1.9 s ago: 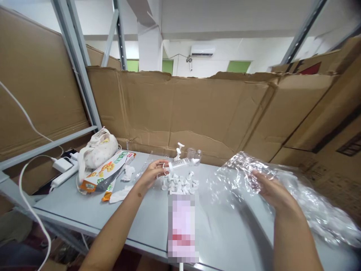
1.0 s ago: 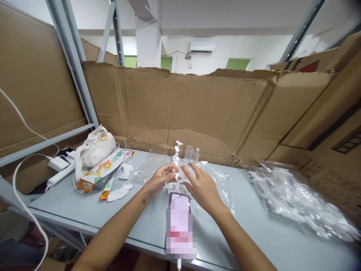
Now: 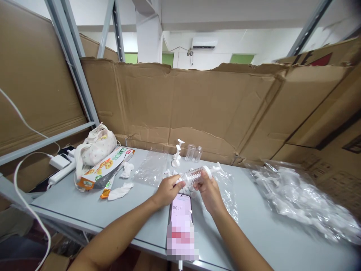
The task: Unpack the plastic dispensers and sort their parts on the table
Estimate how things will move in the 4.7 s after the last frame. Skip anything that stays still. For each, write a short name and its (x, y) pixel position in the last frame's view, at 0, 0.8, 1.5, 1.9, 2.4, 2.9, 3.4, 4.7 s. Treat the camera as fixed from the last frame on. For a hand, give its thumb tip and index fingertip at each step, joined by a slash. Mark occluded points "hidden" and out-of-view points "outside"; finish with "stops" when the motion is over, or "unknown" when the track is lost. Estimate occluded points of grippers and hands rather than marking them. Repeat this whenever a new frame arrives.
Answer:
small white nozzle tip: (180, 180) (180, 180) (179, 180) (180, 177) (177, 176) (172, 172) (172, 167) (165, 170)
left hand: (185, 182)/(183, 188) (181, 177)/(180, 184) (184, 181)/(182, 185) (185, 179)/(182, 177) (183, 178)/(179, 174) (172, 165)/(170, 179) (174, 167)/(173, 167) (164, 173)/(167, 174)
right hand: (203, 171)/(198, 175) (200, 174)/(196, 176) (202, 174)/(198, 174) (200, 173)/(199, 173) (202, 173)/(199, 172) (195, 178)/(195, 170) (196, 179)/(198, 168) (197, 176)/(199, 167)

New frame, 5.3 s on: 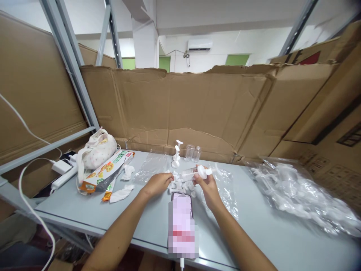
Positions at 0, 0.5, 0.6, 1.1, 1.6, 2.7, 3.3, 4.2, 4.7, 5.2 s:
clear dispenser barrel: (189, 175) (193, 177) (192, 179) (181, 186) (186, 179) (219, 169) (215, 169) (216, 163) (209, 157) (204, 154)
white dispenser plunger with lid: (204, 172) (204, 172) (200, 174) (177, 172) (176, 167) (183, 151) (180, 142) (180, 143) (182, 153) (182, 153)
left hand: (172, 180)/(175, 183) (174, 172)/(176, 170) (175, 173)/(177, 166) (177, 177)/(183, 171) (174, 170)/(176, 161) (180, 144)/(182, 139) (192, 148)/(194, 149) (187, 151)/(192, 146) (174, 173)/(179, 168) (176, 177)/(180, 175)
right hand: (196, 174)/(197, 166) (197, 176)/(198, 168) (194, 180)/(193, 170) (186, 189)/(175, 182) (182, 186)/(182, 174) (206, 170)/(211, 163) (204, 172)/(207, 165) (208, 167)/(214, 161) unknown

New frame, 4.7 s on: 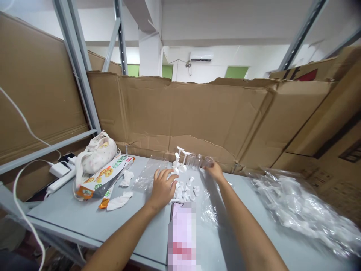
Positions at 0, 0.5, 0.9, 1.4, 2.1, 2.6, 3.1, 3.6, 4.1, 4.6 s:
clear plastic bag: (212, 205) (212, 205) (212, 205) (212, 205) (240, 227) (182, 230) (184, 230) (181, 216) (192, 179) (198, 170)
left hand: (176, 181)/(180, 177) (177, 186)/(182, 184) (177, 187)/(182, 185) (179, 189)/(184, 188) (184, 186)/(189, 187) (182, 182)/(180, 187) (177, 178)/(174, 180) (176, 177)/(173, 177) (180, 182)/(177, 185) (181, 184)/(181, 184)

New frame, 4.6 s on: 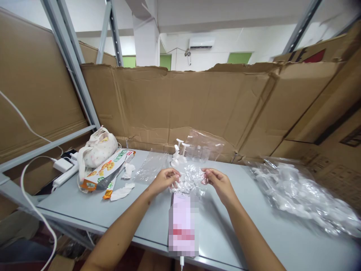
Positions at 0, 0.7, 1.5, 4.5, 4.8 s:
clear plastic bag: (195, 160) (194, 161) (187, 160) (147, 169) (147, 169)
clear plastic bag: hidden hidden hidden (278, 171) (240, 177)
bunch of small white nozzles: hidden hidden hidden (281, 166) (233, 162)
left hand: (180, 175)/(180, 174) (182, 189)/(182, 164) (181, 172)/(179, 171) (191, 194)/(194, 187) (189, 209)/(204, 196)
right hand: (207, 170)/(201, 171) (204, 173)/(199, 172) (195, 176)/(195, 178) (308, 162)/(312, 153) (272, 161)/(268, 153)

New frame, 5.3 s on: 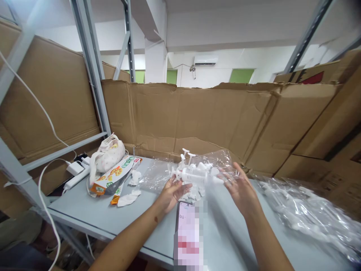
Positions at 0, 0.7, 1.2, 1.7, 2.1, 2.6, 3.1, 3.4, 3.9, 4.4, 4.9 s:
clear plastic bag: (204, 173) (202, 177) (192, 163) (207, 176) (209, 182) (213, 178) (214, 178) (219, 175) (220, 174) (218, 174) (224, 174)
clear dispenser with white plunger: (202, 178) (203, 183) (185, 169) (210, 178) (208, 186) (209, 183) (212, 184) (216, 182) (217, 181) (212, 183) (204, 182)
bunch of small white nozzles: (200, 168) (197, 170) (195, 161) (192, 181) (206, 177) (204, 180) (202, 188) (197, 192) stops
left hand: (182, 183)/(178, 178) (187, 185)/(185, 175) (175, 176)/(174, 172) (181, 185)/(178, 170) (185, 192)/(188, 195) (186, 195)/(195, 189) (182, 193)/(190, 194) (182, 190)/(189, 191) (195, 184)/(195, 181) (201, 192)/(200, 181) (189, 184)/(188, 180)
right hand: (240, 175)/(232, 164) (233, 177)/(230, 176) (224, 181)/(217, 175) (213, 182)/(211, 179) (217, 179)/(212, 178) (217, 180)/(216, 179) (223, 178)/(222, 180) (226, 178)/(227, 180) (224, 179)/(226, 180) (218, 182)/(224, 178) (227, 180)/(232, 178)

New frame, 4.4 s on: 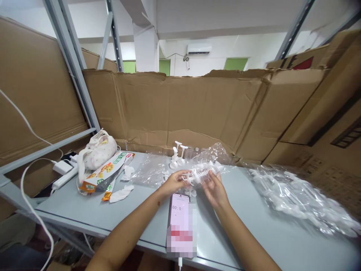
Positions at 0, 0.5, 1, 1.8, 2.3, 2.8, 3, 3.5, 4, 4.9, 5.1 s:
clear plastic bag: (209, 164) (215, 164) (222, 159) (229, 158) (226, 160) (221, 155) (221, 156) (219, 156) (195, 168) (176, 200) (176, 201)
clear dispenser with white plunger: (202, 174) (195, 173) (187, 171) (176, 154) (154, 167) (152, 168) (153, 194) (146, 198) (134, 198) stops
left hand: (192, 183)/(192, 172) (181, 176)/(180, 172) (175, 174)/(174, 170) (163, 162)/(162, 159) (148, 179)/(152, 177) (148, 187)/(150, 187) (139, 204)/(144, 205) (131, 208)/(139, 204) (176, 178)/(177, 172) (173, 166)/(174, 171) (171, 164)/(173, 169)
right hand: (208, 172)/(215, 168) (217, 170)/(222, 167) (222, 168)/(226, 165) (233, 166)/(236, 161) (230, 167)/(231, 161) (224, 166)/(222, 161) (224, 167)/(222, 162) (222, 167)/(220, 163) (211, 170)/(200, 169) (198, 176)/(196, 174) (196, 180)/(193, 178)

